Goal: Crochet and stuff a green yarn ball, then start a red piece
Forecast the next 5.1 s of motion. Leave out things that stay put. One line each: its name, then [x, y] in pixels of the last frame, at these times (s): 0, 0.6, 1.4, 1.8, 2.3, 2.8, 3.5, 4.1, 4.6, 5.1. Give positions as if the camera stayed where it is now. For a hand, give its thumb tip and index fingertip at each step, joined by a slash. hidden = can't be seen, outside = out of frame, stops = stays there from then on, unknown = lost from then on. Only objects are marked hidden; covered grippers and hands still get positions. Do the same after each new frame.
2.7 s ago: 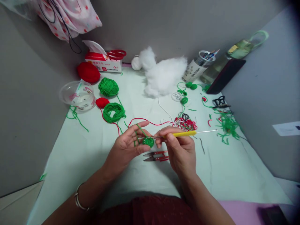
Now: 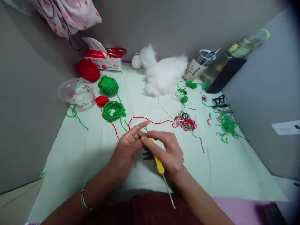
green crocheted ball: [147, 149] [147, 146] [147, 150] [149, 150] [145, 153] [146, 155] [142, 155] [142, 143] [146, 149] [140, 145]
yellow-handled crochet hook: [158, 162] [188, 141] [162, 158] [179, 139] [180, 145] [183, 146] [174, 144] [183, 130] [181, 135] [176, 132]
right hand: [152, 144]/[142, 140] [163, 137]/[156, 135] [157, 140]/[148, 136] [161, 134]/[154, 134] [161, 139]/[151, 136] [162, 141]/[152, 138] [154, 140]/[148, 137] [164, 133]/[156, 135] [163, 132]/[157, 133] [157, 132]/[152, 132]

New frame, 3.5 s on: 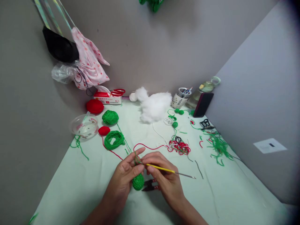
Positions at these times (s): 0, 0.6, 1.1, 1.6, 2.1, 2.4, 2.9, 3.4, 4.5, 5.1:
green crocheted ball: [138, 182] [138, 170] [141, 177] [136, 172] [111, 162] [102, 175] [106, 180] [134, 175] [137, 174] [136, 146]
yellow-handled crochet hook: [163, 169] [170, 155] [168, 160] [165, 158] [112, 181] [96, 215] [109, 217] [164, 177] [155, 148] [155, 148]
orange thread snips: [151, 185] [151, 185] [151, 185] [151, 185] [153, 185] [149, 171] [129, 182] [146, 182] stops
left hand: [147, 162]/[145, 148] [144, 160]/[142, 147] [146, 163]/[145, 149] [143, 158]/[144, 153] [105, 150]/[104, 157] [89, 166]/[88, 173] [96, 169]/[94, 178] [146, 157]/[143, 163] [145, 173]/[143, 176] [140, 151]/[137, 134]
right hand: [147, 166]/[142, 164] [156, 159]/[149, 161] [154, 159]/[149, 160] [150, 158]/[145, 159] [158, 185]/[152, 184] [154, 171]/[145, 170] [128, 191]/[127, 184] [152, 153]/[144, 141] [148, 152]/[157, 167] [153, 149]/[149, 139]

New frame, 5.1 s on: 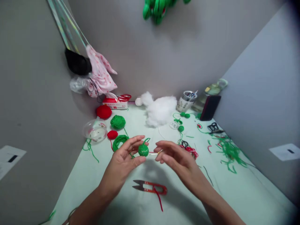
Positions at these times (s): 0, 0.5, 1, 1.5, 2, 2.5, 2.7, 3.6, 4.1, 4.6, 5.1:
green crocheted ball: [143, 150] [147, 122] [142, 118] [141, 124] [143, 123] [144, 124] [145, 125] [145, 125] [144, 126] [145, 123] [145, 121]
left hand: [147, 155]/[144, 139] [145, 123]/[143, 114] [143, 119]/[143, 116] [144, 126]/[142, 128] [146, 123]/[147, 123] [147, 123]/[148, 122] [145, 124]/[150, 122] [145, 124]/[150, 125] [144, 124]/[150, 125] [143, 122]/[150, 121] [142, 121]/[149, 119]
right hand: [160, 153]/[156, 144] [148, 127]/[145, 119] [141, 121]/[143, 120] [143, 125]/[144, 128] [146, 125]/[137, 116] [144, 124]/[138, 122] [148, 125]/[138, 121] [143, 127]/[135, 126] [143, 128]/[135, 127] [144, 123]/[139, 127] [144, 124]/[142, 129]

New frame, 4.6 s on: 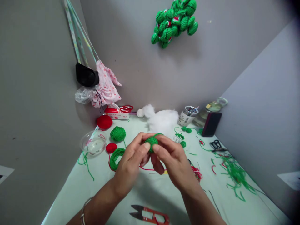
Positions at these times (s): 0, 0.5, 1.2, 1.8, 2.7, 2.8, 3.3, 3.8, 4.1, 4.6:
left hand: [149, 142]/[157, 141] [148, 140]/[155, 138] [151, 142]/[157, 138] [152, 138]/[158, 136] [150, 133]/[152, 150] [150, 135]/[152, 151] [151, 133]/[152, 150] [155, 135]/[154, 151] [152, 134]/[155, 144] [158, 144]/[151, 155]
right hand: [151, 144]/[145, 147] [151, 144]/[148, 149] [151, 143]/[149, 148] [153, 140]/[148, 139] [150, 144]/[146, 136] [151, 143]/[145, 138] [152, 143]/[142, 141] [149, 146]/[142, 141] [150, 144]/[151, 150] [152, 140]/[139, 144]

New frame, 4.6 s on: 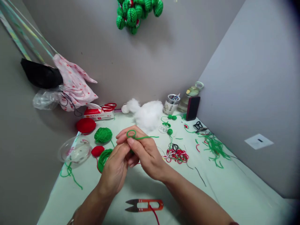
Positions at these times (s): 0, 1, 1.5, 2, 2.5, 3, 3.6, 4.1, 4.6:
green crocheted ball: [131, 135] [128, 135] [131, 139] [129, 134] [129, 136] [133, 135] [130, 137] [138, 155] [172, 136]
left hand: [136, 139]/[132, 151] [135, 138]/[128, 133] [136, 140]/[131, 138] [129, 136]/[123, 132] [131, 136]/[130, 135] [130, 136]/[131, 133] [133, 136]/[128, 135] [138, 154]/[135, 156] [134, 157]/[134, 158]
right hand: [128, 136]/[116, 143] [152, 113]/[145, 115] [131, 139]/[132, 145] [132, 137]/[132, 134] [133, 137]/[131, 139] [134, 138]/[133, 137] [131, 141]/[134, 140] [147, 150]/[149, 157] [181, 137]/[178, 137]

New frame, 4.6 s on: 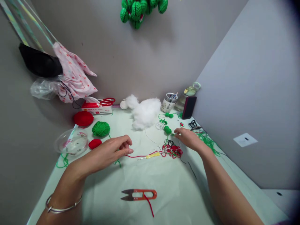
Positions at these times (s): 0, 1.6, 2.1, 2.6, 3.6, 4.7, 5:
loose red yarn: [172, 151] [172, 151] [170, 152] [168, 155] [129, 133] [139, 153] [132, 140]
tangle of black yarn: [171, 144] [171, 144] [171, 144] [171, 147] [172, 154] [159, 175] [159, 171]
small green crocheted piece: [180, 115] [176, 120] [175, 137] stops
left hand: [132, 149]/[131, 150] [127, 146]/[125, 148] unknown
right hand: [176, 133]/[174, 133] [181, 119]/[177, 118] [185, 143]/[182, 144] [167, 138]/[163, 136] [167, 145]/[167, 149] [151, 160]/[150, 166] [161, 156]/[161, 162]

